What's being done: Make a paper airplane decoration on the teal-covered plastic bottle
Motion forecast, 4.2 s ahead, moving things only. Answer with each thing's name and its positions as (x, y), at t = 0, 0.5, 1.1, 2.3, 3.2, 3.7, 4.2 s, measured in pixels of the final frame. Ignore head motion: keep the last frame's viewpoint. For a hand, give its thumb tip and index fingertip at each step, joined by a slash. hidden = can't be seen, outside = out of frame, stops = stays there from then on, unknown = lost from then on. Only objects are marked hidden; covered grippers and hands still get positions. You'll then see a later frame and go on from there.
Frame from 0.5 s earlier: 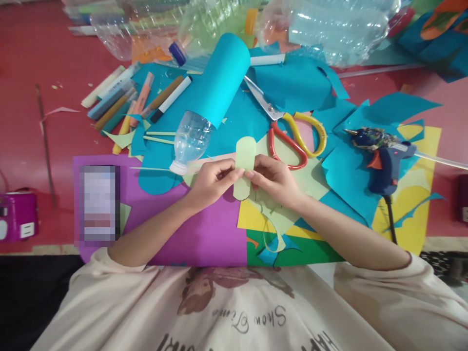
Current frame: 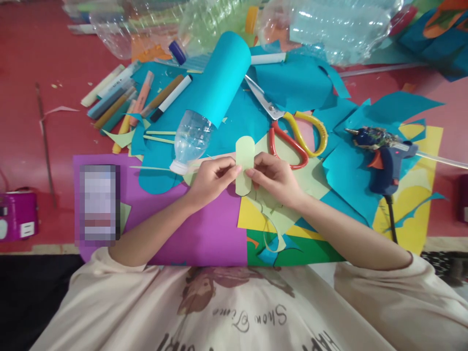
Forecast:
left hand: (247, 167)/(229, 184) (245, 166)/(228, 184) (245, 170)/(229, 183) (246, 167)/(233, 180) (234, 168)/(242, 149) (233, 165)/(242, 135) (240, 168)/(249, 153)

